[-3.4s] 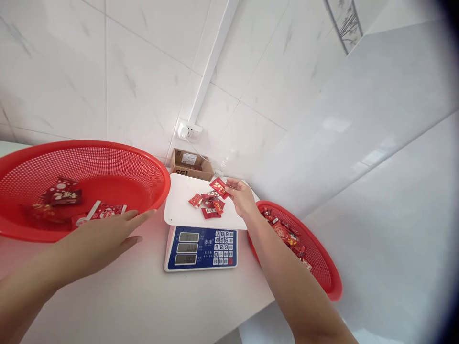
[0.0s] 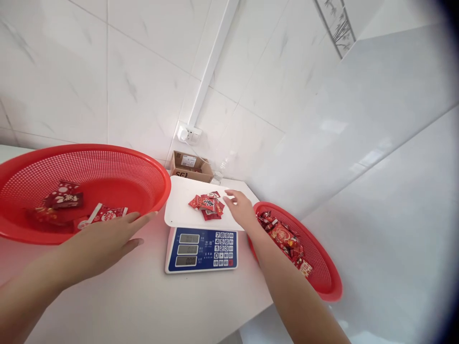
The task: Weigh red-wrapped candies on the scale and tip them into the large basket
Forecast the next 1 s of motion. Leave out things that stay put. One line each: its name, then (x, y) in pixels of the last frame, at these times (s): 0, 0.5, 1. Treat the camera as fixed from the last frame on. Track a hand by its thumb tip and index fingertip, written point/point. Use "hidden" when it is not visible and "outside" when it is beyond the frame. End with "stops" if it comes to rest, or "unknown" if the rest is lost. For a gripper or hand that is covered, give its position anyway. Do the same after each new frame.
right hand: (225, 197)/(224, 191) (263, 245)/(263, 234) (262, 241)/(262, 234)

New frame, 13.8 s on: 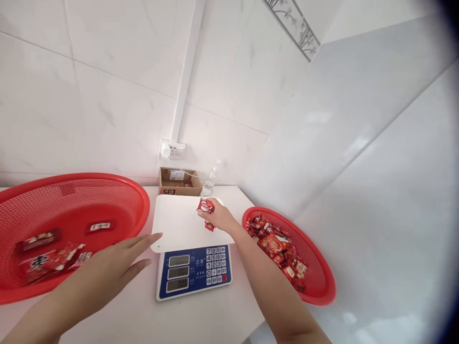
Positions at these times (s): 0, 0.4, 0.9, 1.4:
handful of red and orange candies: (206, 209) (194, 213) (199, 218) (194, 217)
right hand: (200, 212)/(204, 202) (198, 203)/(198, 203) (211, 210)/(207, 202) (184, 226)/(184, 214)

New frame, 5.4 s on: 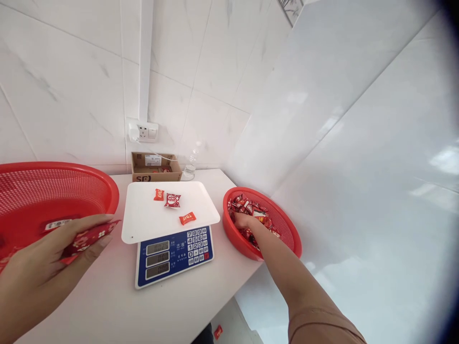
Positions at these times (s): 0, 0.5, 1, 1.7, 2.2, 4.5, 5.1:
red candy packet with flower pattern: hidden hidden (91, 240) (78, 243) (17, 225) (39, 237) (143, 227)
small bunch of dark red and orange candies: hidden (242, 215) (209, 194) (180, 207) (170, 215) stops
right hand: (232, 229)/(231, 224) (241, 218)/(243, 215) (209, 198)/(210, 199) (189, 198)/(190, 195) (234, 218)/(236, 211) (231, 221)/(231, 220) (230, 221)/(230, 221)

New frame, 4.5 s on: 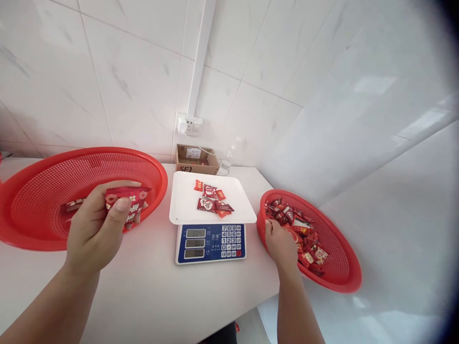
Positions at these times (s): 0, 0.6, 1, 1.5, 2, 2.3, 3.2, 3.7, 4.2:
red candy packet with flower pattern: (127, 202) (190, 210) (206, 189) (203, 191) (203, 191) (203, 191) hidden hidden hidden
small orange-red candy: (220, 195) (220, 195) (220, 195) (220, 195) (220, 195) (220, 195) (224, 194) (225, 193) (219, 182)
left hand: (125, 197)/(131, 186) (190, 211)/(195, 209) (206, 187)/(202, 180) (210, 268)/(194, 278) (192, 301)/(179, 317) (186, 270)/(183, 280) (226, 206)/(226, 200) (230, 195)/(229, 189) (228, 186)/(225, 180)

